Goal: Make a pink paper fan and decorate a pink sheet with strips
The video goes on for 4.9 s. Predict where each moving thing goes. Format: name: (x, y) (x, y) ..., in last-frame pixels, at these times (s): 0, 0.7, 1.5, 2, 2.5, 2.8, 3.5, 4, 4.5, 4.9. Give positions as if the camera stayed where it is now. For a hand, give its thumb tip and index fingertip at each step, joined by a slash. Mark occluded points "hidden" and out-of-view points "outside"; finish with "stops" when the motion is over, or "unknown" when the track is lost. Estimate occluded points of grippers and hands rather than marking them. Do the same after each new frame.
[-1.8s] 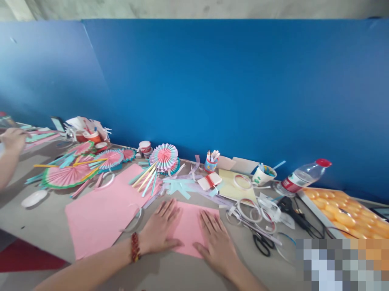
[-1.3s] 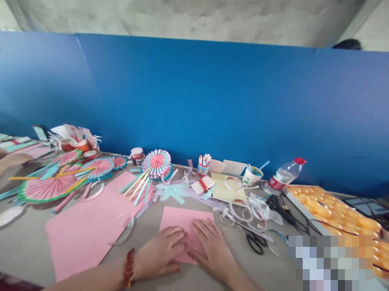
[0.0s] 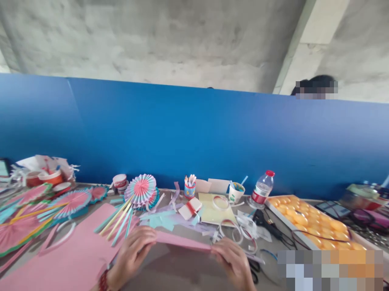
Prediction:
pink paper sheet: (184, 242) (188, 229) (182, 233) (181, 233) (178, 251) (183, 256) (169, 258) stops
slim utility knife: (246, 250) (246, 250) (246, 250) (246, 250) (246, 250) (246, 250) (246, 250) (239, 247) (247, 240) (219, 245)
left hand: (152, 238)/(158, 238) (149, 237)/(154, 237) (157, 233)/(161, 229) (155, 234)/(154, 240) (156, 234)/(150, 242) (156, 234)/(156, 242) (151, 235)/(156, 232) outside/(187, 261) (174, 269)/(176, 240) (174, 266)/(176, 241)
right hand: (216, 249)/(211, 251) (223, 250)/(213, 241) (212, 257)/(208, 256) (208, 243)/(207, 248) (210, 238)/(207, 238) (210, 240)/(210, 241) (213, 246)/(210, 246) (242, 249)/(239, 249) (255, 244)/(249, 236) (214, 244)/(211, 239)

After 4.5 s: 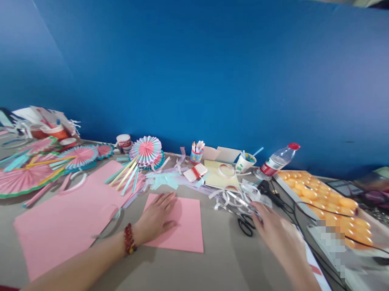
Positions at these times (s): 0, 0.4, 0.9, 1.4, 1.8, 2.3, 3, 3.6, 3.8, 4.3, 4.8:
slim utility knife: (250, 208) (221, 209) (194, 214) (214, 207) (215, 236) (216, 248) (215, 253) stops
left hand: (177, 222)/(180, 200) (176, 220)/(179, 201) (178, 220)/(178, 203) (176, 219)/(178, 200) (176, 219)/(176, 197) (183, 249)/(197, 232) (185, 247)/(198, 235) (180, 276)/(201, 244) stops
right hand: (258, 212)/(252, 205) (217, 208)/(213, 203) (198, 216)/(191, 203) (213, 209)/(208, 198) (226, 241)/(214, 232) (229, 255)/(215, 245) (231, 261)/(213, 247) (231, 265)/(214, 251) (232, 268)/(214, 251) stops

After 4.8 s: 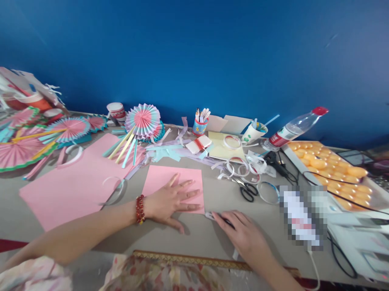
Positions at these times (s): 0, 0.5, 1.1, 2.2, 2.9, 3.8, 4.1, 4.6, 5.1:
slim utility knife: (216, 217) (215, 218) (212, 220) (204, 220) (199, 220) (195, 218) (194, 218) (192, 219) (184, 216)
right hand: (233, 227)/(213, 214) (231, 229)/(213, 215) (225, 229)/(209, 218) (213, 228)/(200, 219) (204, 227)/(194, 219) (204, 225)/(191, 216) (202, 225)/(190, 215) (200, 226)/(186, 216) (190, 225)/(181, 215)

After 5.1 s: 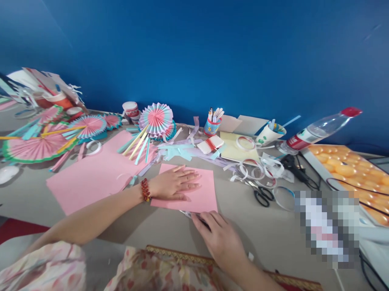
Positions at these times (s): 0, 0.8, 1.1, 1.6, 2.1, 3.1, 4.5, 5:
pink paper sheet: (185, 188) (185, 188) (185, 188) (185, 188) (185, 188) (185, 188) (193, 172) (198, 198)
slim utility knife: (196, 217) (184, 215) (181, 215) (177, 215) (171, 214) (237, 196) (274, 211) (274, 211)
right hand: (202, 226)/(192, 215) (191, 225)/(184, 216) (186, 223)/(180, 215) (181, 223)/(176, 214) (175, 221)/(169, 213) (240, 207)/(233, 195) (222, 190)/(219, 187) (226, 174)/(222, 176)

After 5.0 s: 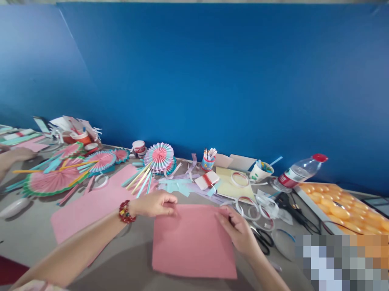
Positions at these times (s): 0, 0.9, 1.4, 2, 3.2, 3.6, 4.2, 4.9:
pink paper sheet: (193, 240) (197, 242) (194, 233) (186, 235) (186, 244) stops
white double-sided tape roll: (247, 209) (247, 209) (247, 209) (247, 209) (247, 209) (246, 208) (264, 194) (219, 200)
right hand: (218, 214)/(215, 215) (225, 213)/(217, 212) (222, 214)/(216, 210) (216, 216)/(209, 212) (216, 246)/(207, 230) (250, 218)/(247, 215) (266, 191)/(264, 190) (227, 194)/(222, 198)

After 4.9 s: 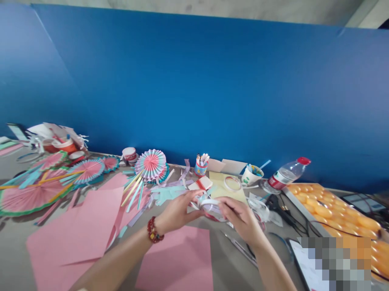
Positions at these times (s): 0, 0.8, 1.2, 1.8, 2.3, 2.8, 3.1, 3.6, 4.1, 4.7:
white double-sided tape roll: (212, 209) (204, 204) (202, 215) (208, 221) (222, 230) (223, 230) (224, 229) (225, 229) (224, 227) (223, 225)
white tape strip: hidden hidden hidden (188, 218) (189, 226) (187, 224) (185, 225) (188, 226) (185, 227) (181, 228)
left hand: (205, 212)/(206, 195) (196, 208)/(193, 209) (190, 208)/(187, 209) (180, 212)/(177, 215) (167, 219)/(162, 225) (165, 219)/(163, 224) (161, 218)/(159, 223) (161, 219)/(158, 224) (157, 220)/(156, 224) (153, 220)/(154, 225)
right hand: (220, 204)/(215, 207) (203, 219)/(201, 219) (205, 228)/(204, 229) (203, 223)/(202, 225) (216, 230)/(214, 234) (217, 228)/(216, 233) (212, 226)/(213, 231) (219, 227)/(217, 230) (215, 228)/(214, 232) (209, 229)/(209, 234)

